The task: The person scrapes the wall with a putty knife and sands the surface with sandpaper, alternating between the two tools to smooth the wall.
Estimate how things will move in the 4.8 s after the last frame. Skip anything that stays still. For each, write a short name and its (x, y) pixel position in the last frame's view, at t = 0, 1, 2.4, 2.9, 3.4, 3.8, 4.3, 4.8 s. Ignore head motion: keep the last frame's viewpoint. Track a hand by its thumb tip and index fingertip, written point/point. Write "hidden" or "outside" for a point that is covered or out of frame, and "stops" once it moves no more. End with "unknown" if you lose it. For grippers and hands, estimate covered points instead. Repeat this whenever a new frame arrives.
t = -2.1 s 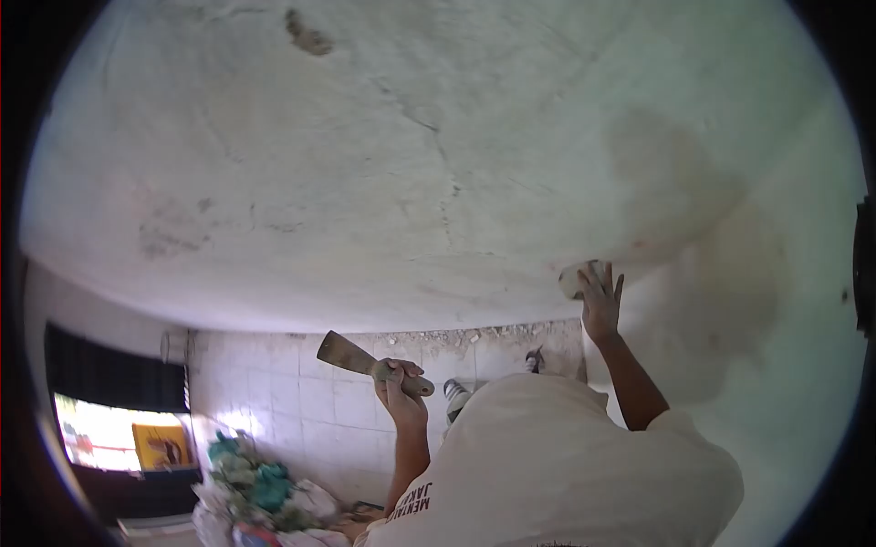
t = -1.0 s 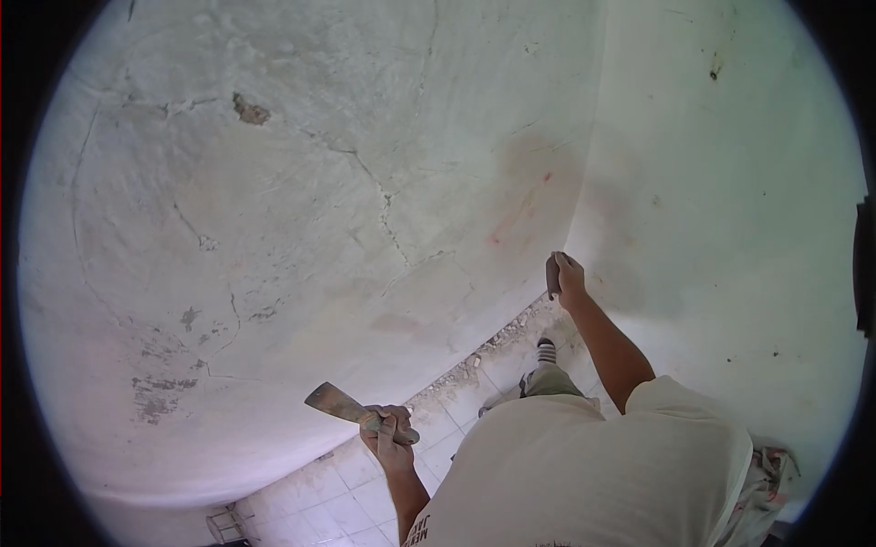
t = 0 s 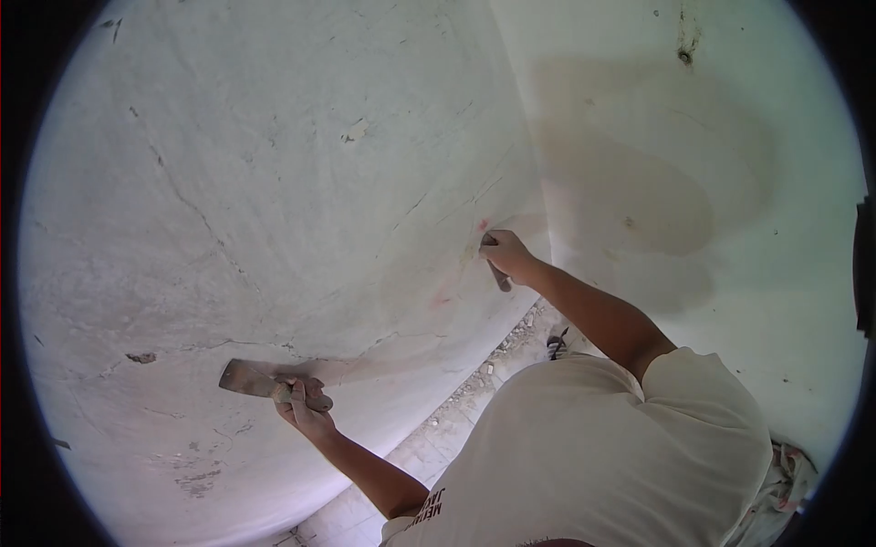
putty knife: (274, 388) (277, 390) (277, 394) (288, 393) stops
folded sandpaper: (494, 261) (473, 206) (483, 190) (487, 190) (494, 167) (490, 178) stops
right hand: (482, 254)/(485, 254) (464, 193)/(474, 191) (464, 229)/(484, 182) (475, 224)/(502, 177) (470, 199)/(504, 152) (455, 221)/(488, 171) unknown

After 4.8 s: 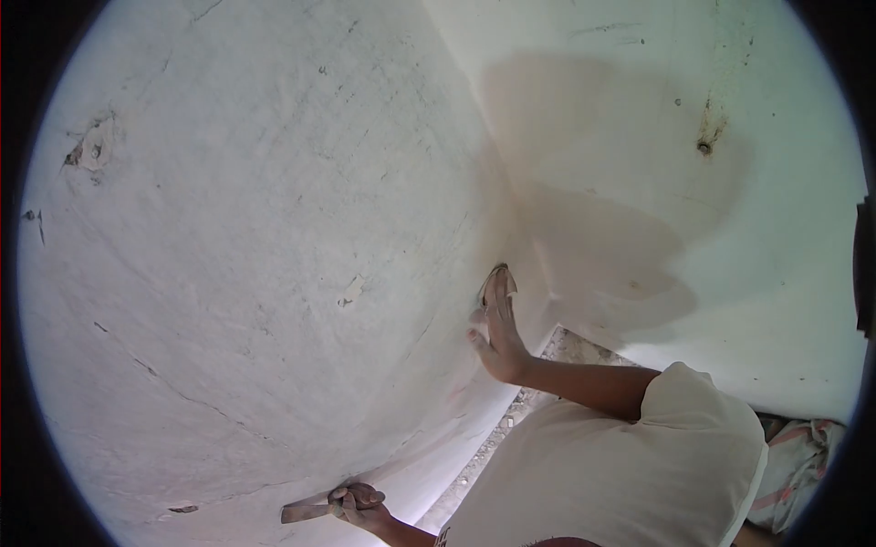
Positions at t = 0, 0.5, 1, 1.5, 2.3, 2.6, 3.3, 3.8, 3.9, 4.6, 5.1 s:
putty knife: (328, 506) (328, 505) (329, 506) (438, 493) (495, 506) (525, 432) (554, 296) (547, 290) (544, 294) (497, 427) (485, 447)
folded sandpaper: (495, 284) (495, 284) (474, 321) (478, 473) (506, 513) (479, 487) (528, 458) (497, 463) (493, 458) (529, 451) (511, 447)
left hand: (345, 493)/(340, 491) (347, 494)/(342, 492) (348, 494)/(343, 491) (460, 502)/(459, 490) (510, 519)/(509, 511) (496, 495)/(483, 483) (528, 465)/(519, 457) (496, 469)/(482, 458) (492, 465)/(483, 449) (523, 432)/(528, 422) (496, 438)/(497, 422)
right hand: (470, 321)/(500, 270) (479, 324)/(498, 272) (477, 355)/(469, 327) (480, 474)/(478, 474) (496, 510)/(490, 500) (515, 420)/(510, 412) (530, 279)/(539, 291) (522, 271)/(535, 285) (517, 272)/(530, 288) (495, 438)/(490, 425) (499, 462)/(493, 410)

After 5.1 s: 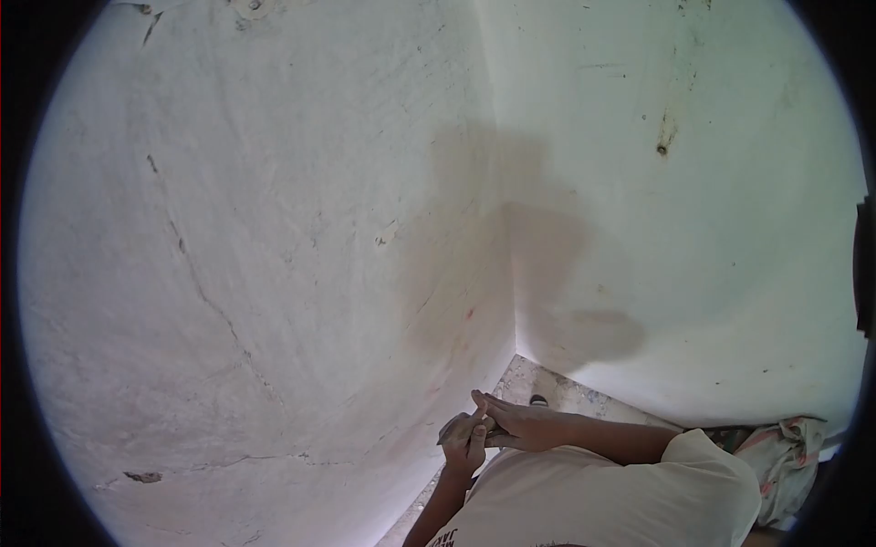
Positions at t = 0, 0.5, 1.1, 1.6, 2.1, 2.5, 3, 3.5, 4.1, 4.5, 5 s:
putty knife: (472, 432) (462, 398) (367, 438) (335, 453) (336, 448) (334, 453) (336, 447) (338, 460) (333, 525) (307, 519) (298, 499)
folded sandpaper: (498, 431) (481, 378) (516, 267) (504, 257) (478, 283) (490, 260) (462, 311) (451, 311) (521, 355) (470, 292) (488, 259)
left hand: (483, 423)/(483, 407) (474, 394)/(466, 368) (357, 443)/(351, 410) (319, 452)/(317, 428) (315, 443)/(325, 421) (347, 455)/(317, 437) (328, 448)/(326, 422) (345, 464)/(365, 449) (353, 538)/(359, 526) (322, 525)/(327, 512) (315, 501)/(322, 505)
right hand: (488, 446)/(478, 395) (485, 407)/(460, 356) (523, 299)/(516, 269) (499, 274)/(504, 241) (486, 295)/(473, 275) (471, 290)/(472, 264) (449, 349)/(445, 319) (455, 334)/(451, 304) (521, 357)/(520, 339) (470, 298)/(481, 272) (489, 270)/(491, 247)

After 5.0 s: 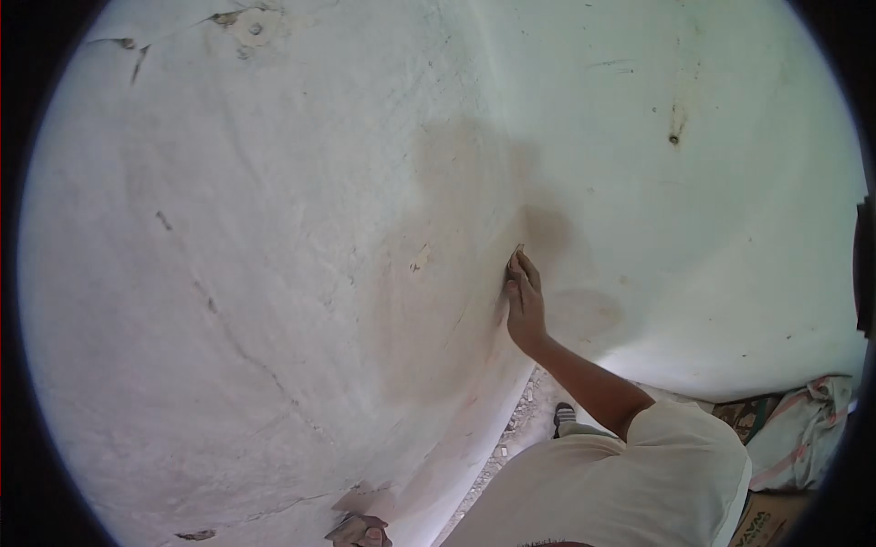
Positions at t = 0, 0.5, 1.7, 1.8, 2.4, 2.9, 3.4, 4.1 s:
putty knife: (356, 528) (370, 520) (368, 512) (369, 513) (361, 517) (362, 516) (365, 519) (363, 529)
folded sandpaper: (515, 264) (518, 247) (517, 259) (530, 237) (522, 255) (509, 282) (501, 308) (502, 311)
left hand: (374, 528)/(380, 530) (374, 518)/(382, 532) (374, 506)/(383, 523) (374, 507)/(383, 526) (374, 503)/(383, 525) (373, 501)/(384, 518) (377, 502)/(387, 522) (380, 518)/(387, 530)
right hand: (517, 275)/(516, 252) (519, 267)/(517, 241) (525, 274)/(516, 256) (535, 253)/(527, 235) (517, 286)/(513, 266) (505, 304)/(506, 274) (488, 348)/(495, 303) (500, 326)/(496, 313)

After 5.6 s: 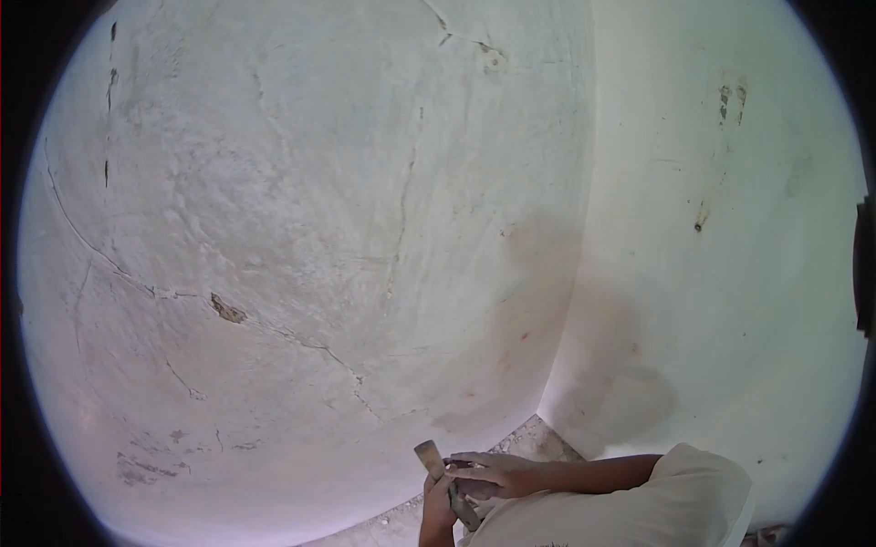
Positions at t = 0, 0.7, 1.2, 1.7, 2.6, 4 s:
putty knife: (446, 484) (495, 506) (505, 480) (497, 485) (491, 503) (420, 492)
folded sandpaper: (472, 483) (576, 316) (535, 456) (531, 474) (546, 305) (526, 236)
left hand: (451, 466)/(456, 462) (500, 490)/(493, 481) (515, 461)/(514, 464) (499, 468)/(503, 467) (482, 484)/(487, 477) (414, 471)/(423, 464)
right hand: (476, 492)/(449, 471) (584, 317)/(581, 302) (535, 451)/(520, 450) (556, 491)/(530, 482) (543, 326)/(542, 304) (541, 255)/(530, 225)

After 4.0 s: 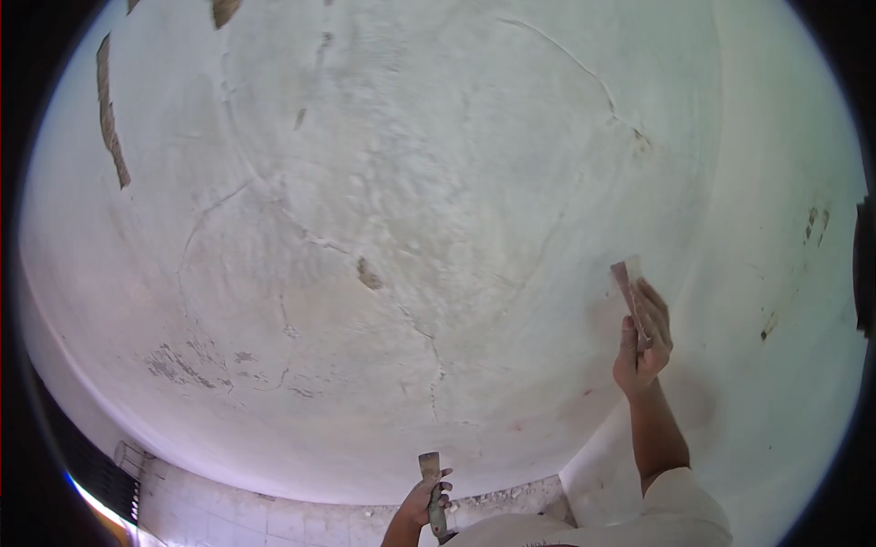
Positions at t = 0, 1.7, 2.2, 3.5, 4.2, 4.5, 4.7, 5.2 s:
putty knife: (434, 495) (386, 466) (368, 483) (352, 534) (280, 497) (284, 484) (275, 478) (283, 487)
folded sandpaper: (630, 301) (155, 59) hidden (432, 374) (135, 252) (79, 195) (73, 162) hidden
left hand: (439, 474)/(449, 472) (387, 478)/(399, 478) (374, 485)/(386, 488) (326, 515)/(352, 523) (262, 477)/(281, 488) (269, 465)/(288, 475) stops
right hand: (635, 319)/(636, 293) (158, 87)/(147, 58) (118, 76)/(119, 44) (431, 390)/(399, 378) (148, 287)/(122, 246) (87, 221)/(71, 181) (68, 182)/(63, 142) (62, 221)/(53, 195)

